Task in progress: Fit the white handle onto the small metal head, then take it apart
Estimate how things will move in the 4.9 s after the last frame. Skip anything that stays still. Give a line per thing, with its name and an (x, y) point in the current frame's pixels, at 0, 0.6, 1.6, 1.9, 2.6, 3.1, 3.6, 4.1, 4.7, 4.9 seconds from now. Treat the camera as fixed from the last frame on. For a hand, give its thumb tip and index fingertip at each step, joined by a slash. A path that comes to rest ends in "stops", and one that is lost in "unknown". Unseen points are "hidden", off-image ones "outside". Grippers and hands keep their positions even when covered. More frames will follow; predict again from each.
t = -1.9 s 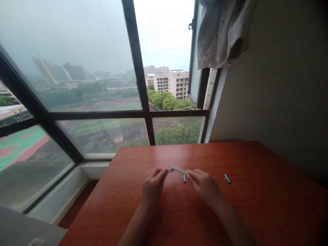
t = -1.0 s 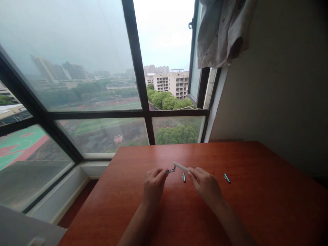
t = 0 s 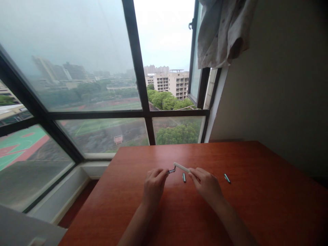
metal razor handle: (169, 172) (168, 172) (167, 170) (164, 167) (163, 167) (166, 168) (166, 168) stops
right hand: (191, 174)/(188, 173) (190, 176)/(187, 176) (187, 173)/(182, 180) (186, 175)/(180, 181) (186, 175)/(179, 179) (187, 175)/(183, 174) (189, 174)/(186, 172) stops

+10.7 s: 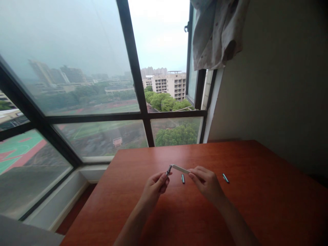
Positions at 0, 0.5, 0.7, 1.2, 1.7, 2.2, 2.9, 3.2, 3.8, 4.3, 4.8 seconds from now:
left hand: (167, 175)/(171, 175) (166, 174)/(170, 176) (167, 175)/(172, 176) (166, 175)/(169, 176) (171, 178)/(175, 180) (170, 176)/(173, 178) (170, 176)/(172, 178) (172, 177)/(175, 180) (169, 175)/(172, 176) (170, 176)/(173, 177) (173, 178)/(176, 181)

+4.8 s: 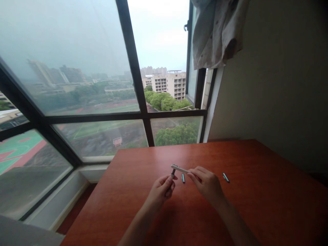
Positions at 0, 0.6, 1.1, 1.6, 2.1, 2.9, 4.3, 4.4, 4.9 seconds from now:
metal razor handle: (172, 176) (172, 175) (165, 171) (165, 172) (165, 172) (163, 172) (163, 171) (164, 172) (166, 172)
left hand: (174, 178)/(176, 180) (173, 177)/(175, 179) (167, 173)/(170, 173) (168, 175)/(169, 171) (168, 175)/(169, 170) (166, 173)/(167, 168) (166, 174)/(168, 167) (167, 175)/(168, 168) (168, 175)/(170, 169)
right hand: (190, 174)/(188, 176) (190, 173)/(188, 176) (191, 171)/(188, 175) (182, 177)/(177, 182) (183, 176)/(176, 179) (182, 177)/(176, 181) (183, 176)/(180, 188) stops

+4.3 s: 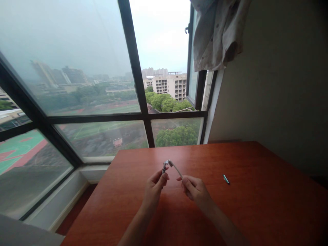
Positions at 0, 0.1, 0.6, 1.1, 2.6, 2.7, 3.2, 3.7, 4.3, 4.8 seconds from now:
right hand: (184, 178)/(180, 189) (184, 177)/(180, 189) (184, 177)/(182, 190) (183, 178)/(178, 183) (185, 175)/(184, 187) (186, 175)/(185, 186) (188, 175)/(187, 184) (188, 175)/(186, 183) stops

